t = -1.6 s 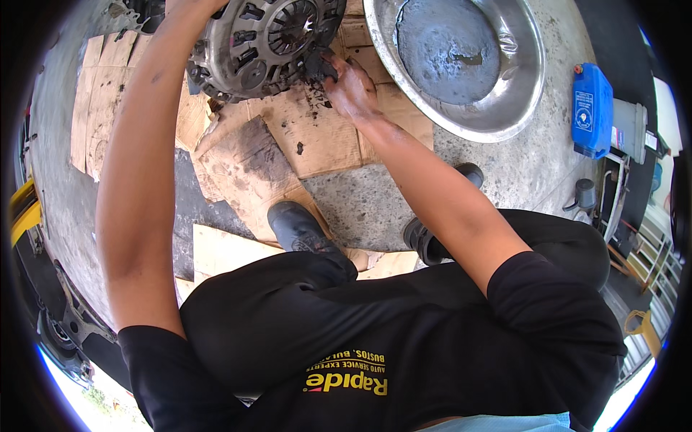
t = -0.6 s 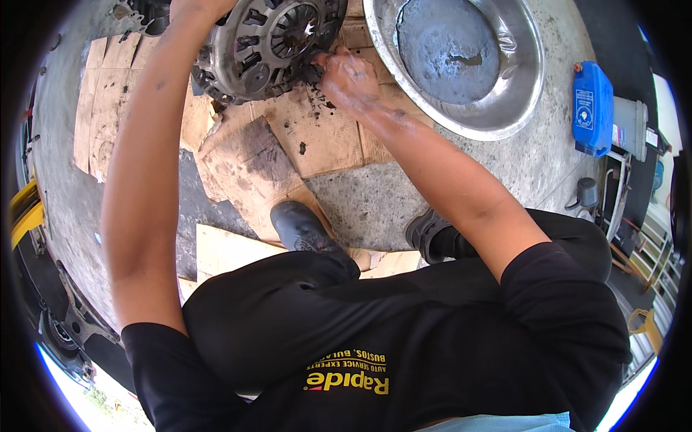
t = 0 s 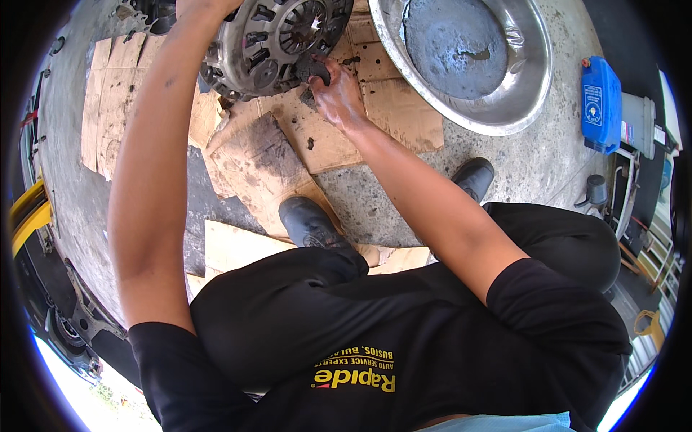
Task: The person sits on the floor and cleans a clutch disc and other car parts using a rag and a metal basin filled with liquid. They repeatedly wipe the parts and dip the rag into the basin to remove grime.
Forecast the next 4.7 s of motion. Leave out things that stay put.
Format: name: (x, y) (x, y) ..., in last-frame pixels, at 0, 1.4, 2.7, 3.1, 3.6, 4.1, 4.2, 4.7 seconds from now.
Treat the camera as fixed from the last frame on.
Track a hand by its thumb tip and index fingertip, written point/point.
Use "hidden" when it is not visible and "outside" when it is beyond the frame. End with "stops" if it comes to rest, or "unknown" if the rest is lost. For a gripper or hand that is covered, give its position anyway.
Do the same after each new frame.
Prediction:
round metal clutch pressure plate: (279, 36) (273, 37) (257, 42) (275, 28) (269, 25) (259, 25) (256, 24) (252, 27)
black sponge rag: (314, 70) (292, 83) outside (234, 104) outside outside outside (266, 2)
right hand: (317, 78)/(316, 61) (290, 97)/(283, 72) (254, 8)/outside (252, 112)/(246, 100) outside (304, 5)/outside (286, 1)/outside (262, 10)/outside

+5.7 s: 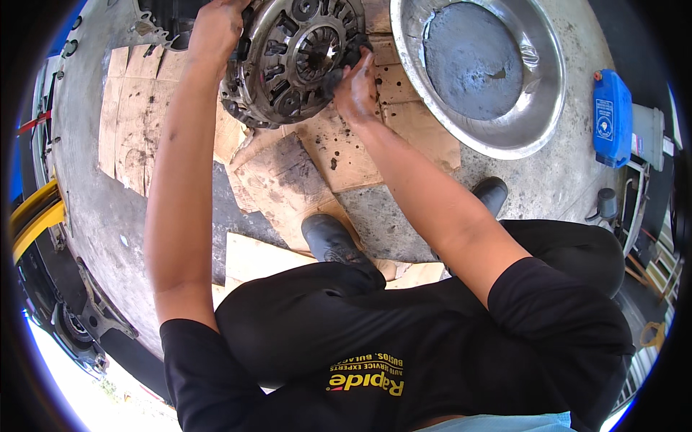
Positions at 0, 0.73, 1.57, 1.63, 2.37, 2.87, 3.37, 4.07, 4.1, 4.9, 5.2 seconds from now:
round metal clutch pressure plate: (294, 56) (299, 56) (297, 63) (297, 62) (307, 52) (302, 58) (305, 79) (322, 65) (322, 65) (335, 53) (327, 57)
black sponge rag: (346, 63) (346, 70) (328, 109) (324, 116) (359, 3) (318, 2) outside (378, 23) (384, 23) outside outside
left hand: outside outside outside/(256, 7) outside/(257, 6) outside outside outside outside outside outside outside
right hand: (346, 63)/(361, 47) (353, 65)/(358, 49) (327, 107)/(327, 99) (323, 127)/(322, 120) outside outside (312, 24)/(301, 9) (363, 5)/outside outside outside outside

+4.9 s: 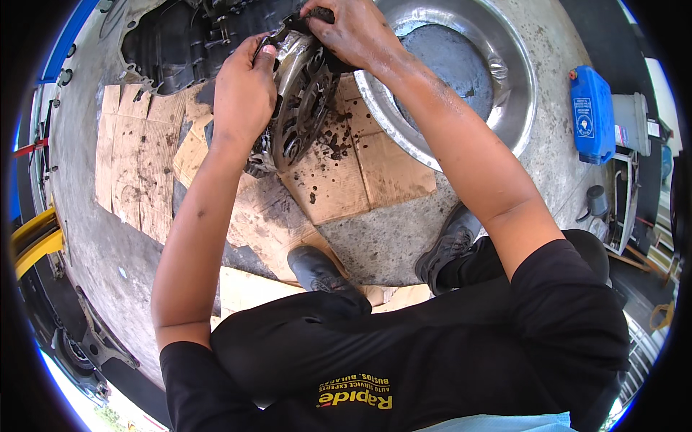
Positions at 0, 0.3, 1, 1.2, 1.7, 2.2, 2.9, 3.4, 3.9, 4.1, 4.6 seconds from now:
round metal clutch pressure plate: (294, 99) (287, 104) (277, 113) (271, 110) (275, 109) (271, 113) (252, 121) (252, 121) (257, 123) (255, 127) (260, 129)
black sponge rag: (322, 27) (303, 36) (308, 39) (334, 34) (337, 48) (307, 55) (322, 138) (289, 190) (267, 231) (275, 204) (262, 228)
left hand: (268, 48)/(270, 44) (258, 50)/(262, 44) (225, 106)/(225, 91) (219, 113)/(217, 96) (226, 108)/(230, 92) (215, 104)/(219, 91) (185, 129)/(188, 120) (195, 106)/(203, 97) (202, 99)/(205, 86) (197, 105)/(197, 92) (201, 100)/(200, 87)
right hand: (309, 22)/(309, 14) (307, 16)/(303, 6) (299, 40)/(297, 30) (319, 18)/(320, 10) (320, 7)/(324, 4) (315, 27)/(316, 22) (317, 116)/(314, 106) (297, 179)/(300, 171) (271, 218)/(273, 203) (290, 217)/(281, 198) (268, 197)/(275, 201)

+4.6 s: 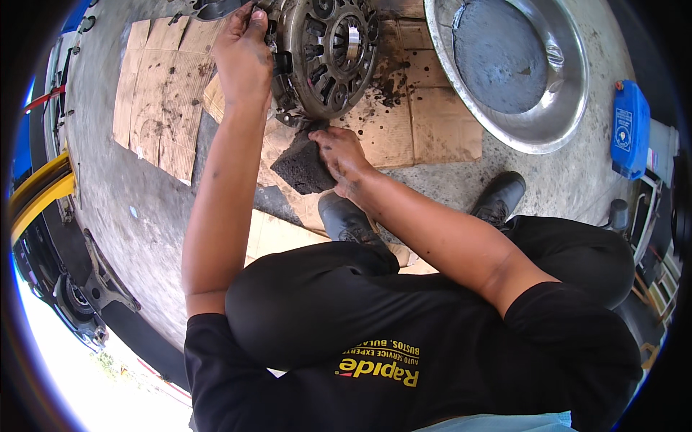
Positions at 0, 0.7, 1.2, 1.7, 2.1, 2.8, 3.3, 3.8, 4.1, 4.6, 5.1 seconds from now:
round metal clutch pressure plate: (322, 54) (299, 79) (317, 59) (325, 60) (348, 62) (354, 20) (344, 40) (332, 23) (339, 42) (330, 38) (324, 32)
black sponge rag: (303, 164) (327, 89) (313, 126) (308, 125) (346, 129) (317, 40) outside (327, 48) outside outside (346, 11)
left hand: (261, 13)/(259, 3) outside (257, 0)/(271, 1) (271, 1)/outside outside outside outside (248, 9)/outside outside (261, 1)/outside (262, 1)/outside
right hand: (315, 131)/(322, 137) (323, 100)/(315, 60) (330, 145)/(310, 117) (331, 148)/(304, 124) (366, 148)/(353, 137) (330, 86)/(320, 57) outside (333, 37)/(330, 21) (340, 20)/(350, 4) (331, 5)/outside (349, 29)/(363, 19)

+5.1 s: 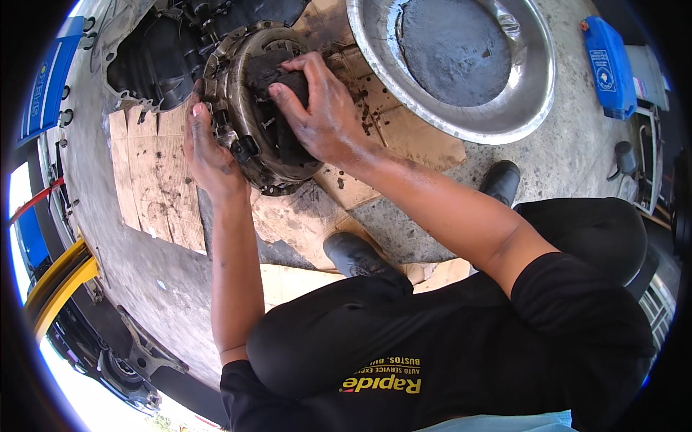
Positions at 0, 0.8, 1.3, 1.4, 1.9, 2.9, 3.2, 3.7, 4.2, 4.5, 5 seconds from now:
round metal clutch pressure plate: (263, 108) (277, 102) (274, 103) (276, 102) (266, 83) (273, 113) (273, 114) (274, 112) (278, 107) (275, 109) (264, 117)
black sponge rag: (276, 78) (314, 87) (307, 66) (313, 69) (225, 122) (352, 156) (235, 75) (339, 135) (289, 113) (311, 153) (345, 123)
left hand: (195, 105)/(212, 80) (216, 103)/(215, 77) (215, 104)/(212, 81) (216, 103)/(213, 80) (189, 121)/(216, 90) (218, 112)/(214, 88) (212, 108)/(218, 87) (221, 103)/(219, 81) (230, 97)/(228, 75) (212, 106)/(213, 87) (196, 127)/(195, 111)
right hand: (284, 96)/(295, 78) (319, 59)/(325, 50) (307, 52)/(312, 47) (316, 55)/(321, 50) (238, 133)/(245, 117) (325, 145)/(301, 134) (252, 81)/(250, 50) (339, 118)/(344, 111) (291, 89)/(301, 74) (324, 162)/(316, 147) (348, 111)/(343, 90)

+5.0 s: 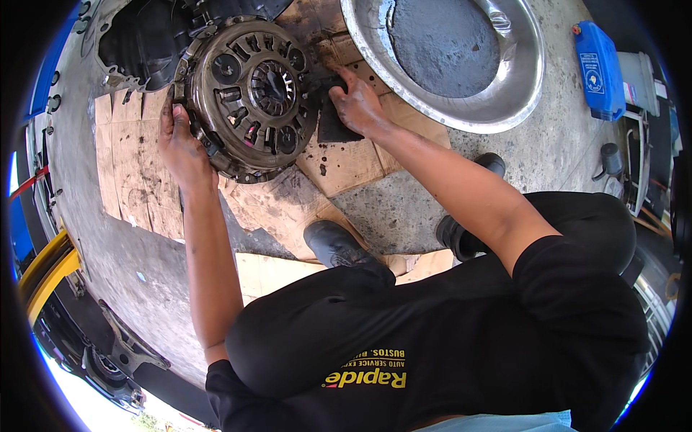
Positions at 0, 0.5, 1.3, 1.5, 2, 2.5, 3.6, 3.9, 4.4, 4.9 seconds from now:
round metal clutch pressure plate: (249, 97) (245, 99) (247, 100) (250, 95) (264, 88) (300, 82) (314, 102) (320, 126) (316, 109) (283, 98)
black sponge rag: (330, 108) (316, 150) (337, 139) (330, 136) (335, 138) (344, 101) (379, 141) (380, 182) (383, 76) (482, 29)
left hand: (180, 104)/(181, 89) (176, 107)/(178, 92) (184, 103)/(185, 87) (194, 91)/(193, 73) (224, 80)/(215, 55) (292, 26)/(301, 6) (338, 27)/(317, 8) (329, 70)/(311, 41) (320, 68)/(295, 66) (285, 23)/(276, 44)
right hand: (333, 96)/(329, 76) (320, 144)/(303, 121) (328, 125)/(321, 108) (326, 116)/(316, 101) (334, 115)/(331, 104) (331, 50)/(334, 48) (325, 113)/(332, 26) (345, 147)/(343, 57) (382, 110)/(326, 50) (462, 11)/outside

